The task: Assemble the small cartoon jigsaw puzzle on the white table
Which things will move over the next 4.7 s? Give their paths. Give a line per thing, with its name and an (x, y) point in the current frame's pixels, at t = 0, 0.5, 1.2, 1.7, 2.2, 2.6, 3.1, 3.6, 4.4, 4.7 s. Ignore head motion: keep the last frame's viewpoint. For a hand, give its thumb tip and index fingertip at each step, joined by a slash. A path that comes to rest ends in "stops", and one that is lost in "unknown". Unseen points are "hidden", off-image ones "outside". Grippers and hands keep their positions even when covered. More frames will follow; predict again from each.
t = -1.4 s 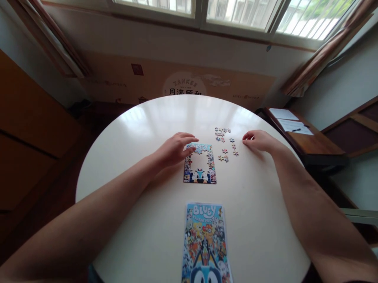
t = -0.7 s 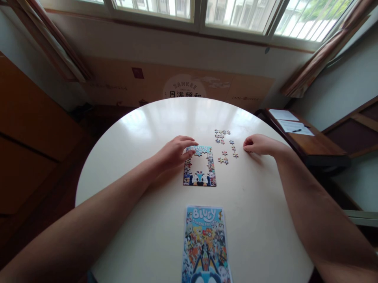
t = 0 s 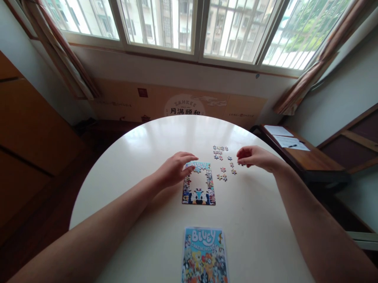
light blue jigsaw piece: (239, 160) (205, 164) (203, 165) (203, 167) (204, 169) (201, 171) stops
left hand: (193, 167)/(199, 161) (203, 171)/(202, 167) (202, 168)/(203, 168) (201, 169)/(202, 169) (193, 167)/(198, 166) (194, 171)/(200, 172) (194, 172)/(200, 175) (189, 170)/(200, 167) (200, 178)/(205, 166) (201, 181)/(207, 170)
right hand: (237, 163)/(237, 159) (205, 161)/(210, 160) (205, 169)/(207, 161) (206, 173)/(209, 170) (206, 169)/(205, 170) (205, 171)/(203, 172) (204, 172)/(202, 173) (219, 155)/(214, 154) (252, 148)/(247, 145) (249, 148)/(244, 146)

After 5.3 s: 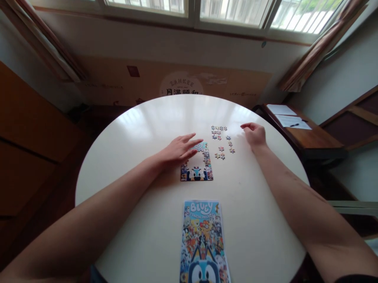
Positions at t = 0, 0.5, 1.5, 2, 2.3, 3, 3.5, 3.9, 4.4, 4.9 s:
dark blue jigsaw piece: (228, 138) (228, 138) (229, 138) (218, 132) (203, 145) (202, 147) (204, 151) (204, 161) (201, 167) (200, 169)
left hand: (199, 150)/(202, 142) (178, 131)/(177, 148) (180, 131)/(179, 147) (194, 142)/(194, 147) (202, 152)/(202, 145) (201, 151)/(201, 146) (203, 153)/(203, 149) (196, 155)/(199, 146) (196, 167)/(201, 151) (196, 168)/(201, 153)
right hand: (245, 128)/(240, 126) (234, 135)/(227, 133) (228, 139)/(229, 138) (219, 133)/(220, 129) (206, 145)/(209, 142) (209, 150)/(209, 147) (209, 156)/(206, 156) (210, 163)/(207, 166) (208, 169)/(206, 173) (208, 169)/(208, 175)

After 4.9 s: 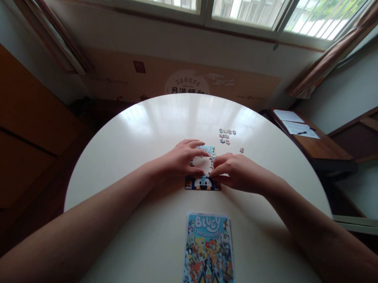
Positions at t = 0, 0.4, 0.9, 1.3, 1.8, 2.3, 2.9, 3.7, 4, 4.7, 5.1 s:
blue patterned jigsaw piece: (222, 141) (222, 141) (222, 141) (222, 141) (221, 142) (219, 147) (222, 148) (225, 148) (225, 148) (193, 173) (194, 174)
left hand: (202, 174)/(208, 159) (208, 169)/(213, 154) unknown
right hand: (216, 178)/(216, 185) (242, 142)/(234, 141) (251, 133)/(246, 133) (231, 139)/(225, 134) (222, 145)/(220, 141) (221, 148)/(221, 149) (223, 149)/(223, 148) (225, 148)/(226, 148) (225, 148)/(226, 148) (197, 174)/(195, 175) (196, 174)/(194, 177)

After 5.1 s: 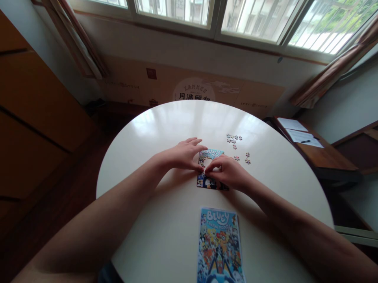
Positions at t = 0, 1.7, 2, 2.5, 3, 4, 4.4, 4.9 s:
right hand: (206, 173)/(205, 175) (268, 136)/(269, 146) (266, 143)/(274, 147) (259, 142)/(257, 138) (254, 140)/(249, 136) (227, 135)/(229, 135) (221, 134)/(224, 133) (224, 138)/(222, 135)

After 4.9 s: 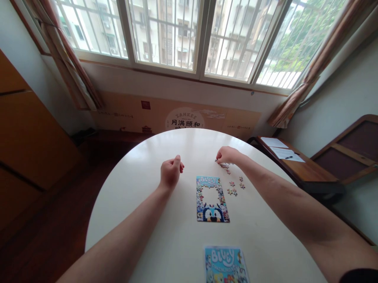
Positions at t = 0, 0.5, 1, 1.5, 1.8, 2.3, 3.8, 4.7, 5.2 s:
multicolored jigsaw piece: (216, 160) (218, 162) (218, 162) (217, 160) (216, 160) (217, 158) (220, 200) (216, 203) (217, 203)
left hand: (180, 156)/(183, 169) (182, 157)/(184, 170) (181, 157)/(184, 170) (182, 157)/(184, 171) (182, 156)/(184, 170) (193, 162)/(192, 176) (214, 194)/(213, 184) (211, 207)/(213, 184) (208, 190)/(210, 181)
right hand: (219, 163)/(217, 161) (219, 163)/(217, 162) (219, 163)/(218, 162) (220, 162)/(218, 162) (219, 161)/(219, 162) (221, 160)/(215, 158) (224, 203)/(223, 206) (221, 204)/(220, 207) (227, 195)/(221, 196)

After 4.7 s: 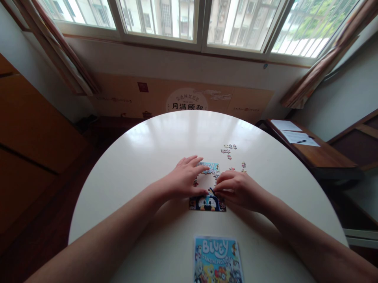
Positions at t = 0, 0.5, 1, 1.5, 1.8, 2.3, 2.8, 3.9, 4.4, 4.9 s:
multicolored jigsaw piece: (235, 147) (235, 147) (235, 147) (235, 147) (235, 147) (235, 147) (235, 147) (237, 146) (195, 186) (193, 187)
left hand: (206, 195)/(209, 171) (203, 177)/(206, 168) (201, 184)/(209, 185) (198, 185)/(211, 193) (197, 182)/(209, 190) (197, 183)/(214, 193) (194, 184)/(213, 194) (185, 161)/(196, 166) (189, 181)/(188, 181) (192, 189)/(186, 185)
right hand: (217, 193)/(215, 195) (224, 184)/(217, 184) (227, 189)/(217, 192) (224, 191)/(215, 194) (224, 192)/(214, 193) (245, 159)/(239, 160) (249, 151)/(244, 147) (234, 148)/(237, 147) (200, 188)/(195, 187) (198, 189)/(203, 186)

